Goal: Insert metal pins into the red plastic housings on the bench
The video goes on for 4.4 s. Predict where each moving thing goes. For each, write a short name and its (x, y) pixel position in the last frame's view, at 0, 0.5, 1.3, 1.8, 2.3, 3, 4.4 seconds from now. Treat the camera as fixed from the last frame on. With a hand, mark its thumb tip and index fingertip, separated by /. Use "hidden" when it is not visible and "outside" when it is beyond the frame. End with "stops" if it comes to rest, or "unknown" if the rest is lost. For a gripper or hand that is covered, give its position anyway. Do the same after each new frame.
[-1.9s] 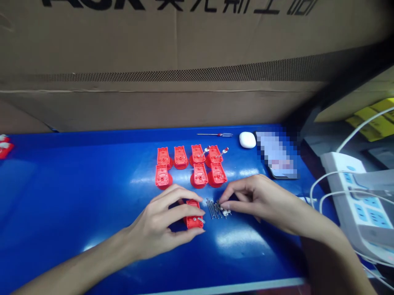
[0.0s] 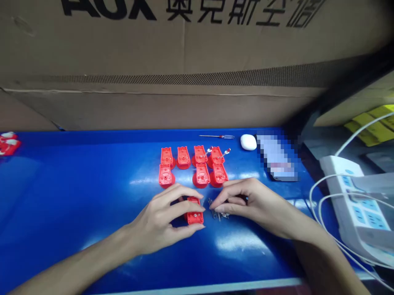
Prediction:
left hand: (201, 223)/(206, 212) (201, 223)/(206, 212) (200, 224)/(202, 196) (198, 222)/(203, 196) (200, 223)/(203, 196) (201, 224)/(204, 198) (196, 216)/(202, 199)
right hand: (214, 208)/(213, 212) (211, 204)/(207, 207) (203, 217)/(201, 213) (199, 218)/(197, 221) (208, 212)/(203, 213) (216, 199)/(218, 203) (216, 191)/(224, 208)

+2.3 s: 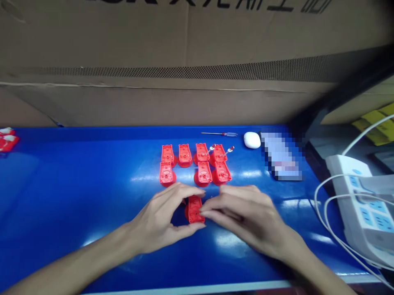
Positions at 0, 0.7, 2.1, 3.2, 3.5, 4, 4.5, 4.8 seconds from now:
red plastic housing: (195, 210) (195, 210) (194, 207) (187, 174) stops
red plastic housing: (202, 152) (202, 152) (202, 152) (202, 152) (202, 152) (202, 152) (207, 146) (203, 160)
left hand: (201, 223)/(204, 195) (202, 225)/(206, 198) (197, 216)/(204, 199) (186, 187)/(196, 178) (187, 187)/(196, 179) (186, 187)/(196, 181) (187, 188)/(194, 179) (190, 194)/(188, 172)
right hand: (210, 213)/(204, 213) (217, 198)/(219, 203) (218, 191)/(226, 208) (223, 186)/(212, 165) (210, 183)/(203, 159) (209, 175)/(201, 155) (220, 171)/(213, 146) (228, 185)/(215, 160)

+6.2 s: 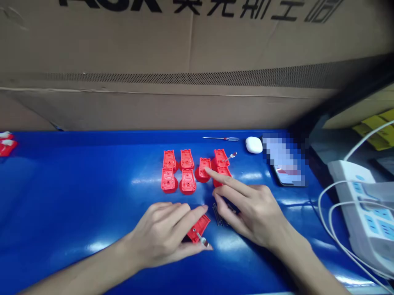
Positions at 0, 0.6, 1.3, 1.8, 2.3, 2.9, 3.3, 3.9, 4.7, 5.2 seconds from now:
red plastic housing: (198, 228) (199, 229) (201, 228) (200, 225) (200, 224) (197, 220) (195, 217) stops
red plastic housing: (204, 169) (205, 162) stops
red plastic housing: (223, 175) (223, 175) (223, 175) (223, 180) (218, 181) (206, 181) stops
left hand: (210, 247)/(204, 210) (210, 250)/(206, 211) (204, 242)/(208, 210) (207, 243)/(206, 209) (208, 242)/(206, 210) (207, 238)/(200, 209) (205, 232)/(197, 207) (201, 230)/(194, 208) (204, 233)/(194, 208) (204, 233)/(193, 208)
right hand: (221, 198)/(216, 200) (216, 194)/(206, 185) (218, 192)/(201, 174) (231, 182)/(225, 177) (225, 188)/(219, 183) (213, 190)/(208, 186) (222, 219)/(210, 206) (211, 238)/(201, 228) (225, 216)/(224, 211) (230, 221)/(230, 217)

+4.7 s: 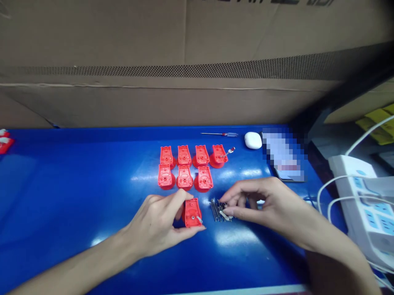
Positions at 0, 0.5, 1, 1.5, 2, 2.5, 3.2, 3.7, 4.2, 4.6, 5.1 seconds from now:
left hand: (201, 228)/(190, 204) (200, 228)/(190, 204) (201, 228)/(191, 203) (201, 228)/(190, 204) (197, 222)/(191, 205) (198, 223)/(191, 205) (201, 229)/(191, 205) (201, 228)/(191, 204) (202, 228)/(191, 205) (199, 225)/(191, 206) (192, 220)/(191, 206)
right hand: (222, 212)/(221, 207) (227, 217)/(227, 213) (224, 217)/(227, 209) (223, 202)/(230, 207) (204, 233)/(203, 222) (206, 226)/(201, 226) (218, 196)/(219, 203) (215, 206)/(220, 217) (212, 204)/(213, 207) (204, 220)/(202, 218) (200, 221)/(197, 227)

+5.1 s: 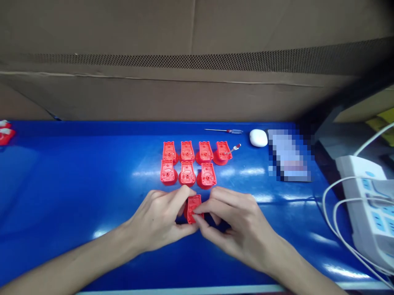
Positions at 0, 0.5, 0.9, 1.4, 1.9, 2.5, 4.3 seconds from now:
red plastic housing: (194, 209) (194, 209) (195, 210) (195, 210) (195, 210) (195, 210) (189, 216)
left hand: (194, 216)/(193, 202) (203, 224)/(194, 202) (203, 224)/(194, 201) (204, 225)/(194, 202) (203, 224)/(194, 201) (204, 225)/(194, 201) (196, 227)/(193, 199)
right hand: (202, 217)/(199, 223) (222, 192)/(221, 197) (221, 199)/(224, 207) (223, 192)/(224, 198) (223, 192)/(225, 199) (222, 193)/(228, 199) unknown

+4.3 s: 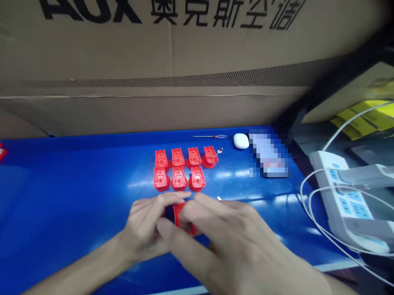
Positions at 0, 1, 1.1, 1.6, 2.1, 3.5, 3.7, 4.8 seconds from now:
red plastic housing: (182, 217) (192, 220) (202, 211) (216, 177) (214, 175) (214, 175) (214, 175) (209, 157)
red plastic housing with wire: (209, 157) (209, 157) (209, 157) (209, 157) (209, 157) (189, 214) (192, 218) (191, 213)
left hand: (188, 227)/(184, 201) (199, 249)/(192, 191) (199, 243)/(189, 189) (195, 230)/(190, 191) (194, 230)/(192, 194) (195, 227)/(195, 197) (195, 229)/(197, 207) (195, 226)/(192, 207)

